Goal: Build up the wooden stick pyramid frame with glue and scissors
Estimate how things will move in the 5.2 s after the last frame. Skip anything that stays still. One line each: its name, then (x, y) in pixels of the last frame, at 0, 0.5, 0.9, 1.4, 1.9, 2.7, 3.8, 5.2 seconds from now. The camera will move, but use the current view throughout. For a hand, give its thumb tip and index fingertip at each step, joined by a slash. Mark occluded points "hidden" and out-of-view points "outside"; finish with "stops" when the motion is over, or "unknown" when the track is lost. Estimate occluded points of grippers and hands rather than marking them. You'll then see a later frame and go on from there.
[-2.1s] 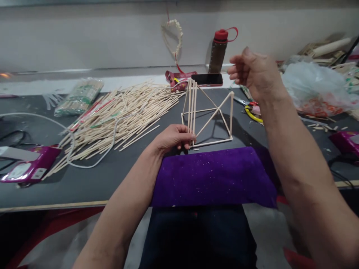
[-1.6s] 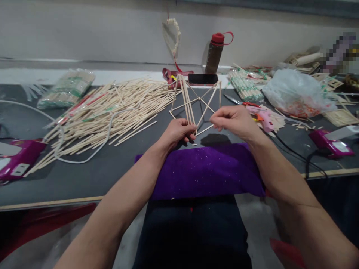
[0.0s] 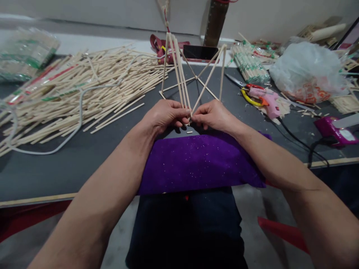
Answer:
wooden stick pyramid frame: (192, 81) (195, 82) (194, 83) (194, 82) (194, 82) (193, 84) (184, 92) (187, 93)
left hand: (191, 113)/(190, 116) (189, 114)/(187, 115) (188, 114)/(188, 115) (190, 114)/(187, 115) (190, 115)/(188, 115) (189, 115)/(187, 115) (180, 118)/(177, 119) (180, 118)/(175, 118)

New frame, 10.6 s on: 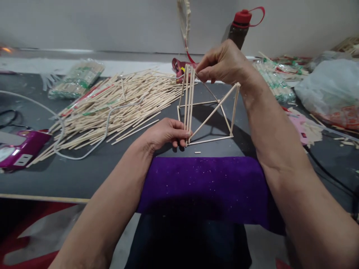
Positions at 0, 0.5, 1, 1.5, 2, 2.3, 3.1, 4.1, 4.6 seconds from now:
right hand: (200, 79)/(194, 75) (218, 69)/(218, 68) (230, 69)/(232, 70) (206, 79)/(214, 80) (203, 80)/(206, 81) (228, 46)/(227, 52) (191, 68)/(193, 75) (188, 66)/(192, 73) unknown

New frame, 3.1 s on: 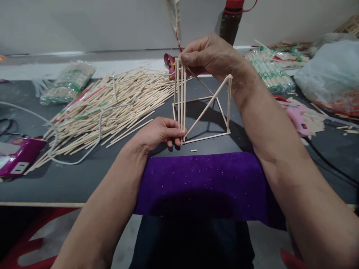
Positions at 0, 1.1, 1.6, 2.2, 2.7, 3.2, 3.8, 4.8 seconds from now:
left hand: (186, 134)/(184, 137) (187, 134)/(185, 136) (187, 134)/(185, 136) (188, 134)/(185, 137) (191, 133)/(187, 138) (198, 134)/(192, 139) (200, 132)/(195, 138) (199, 132)/(194, 136)

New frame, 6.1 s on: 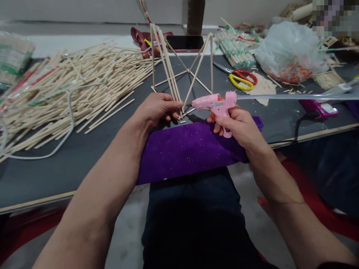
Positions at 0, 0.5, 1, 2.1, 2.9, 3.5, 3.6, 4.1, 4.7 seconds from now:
pink hot glue gun: (217, 107) (214, 110) (213, 109) (212, 110) (212, 110) (220, 106) (226, 103) (270, 56) (252, 77)
right hand: (214, 119)/(212, 122) (214, 120)/(214, 127) (213, 120)/(213, 126) (212, 120)/(216, 132) (212, 121)/(219, 134) (215, 116)/(216, 126) (224, 110)/(219, 118) (275, 51)/(262, 64) (254, 83)/(255, 87)

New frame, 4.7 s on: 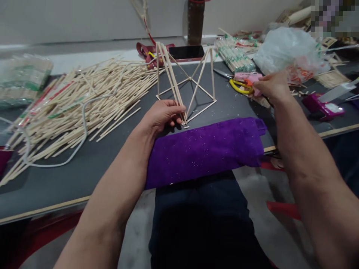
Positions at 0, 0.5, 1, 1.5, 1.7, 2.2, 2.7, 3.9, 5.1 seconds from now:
pink hot glue gun: (254, 80) (259, 81) (260, 83) (261, 89) stops
right hand: (256, 86)/(257, 89) (262, 91)/(260, 93) (263, 89)/(268, 85) (197, 103)/(199, 108) (190, 102)/(191, 105) stops

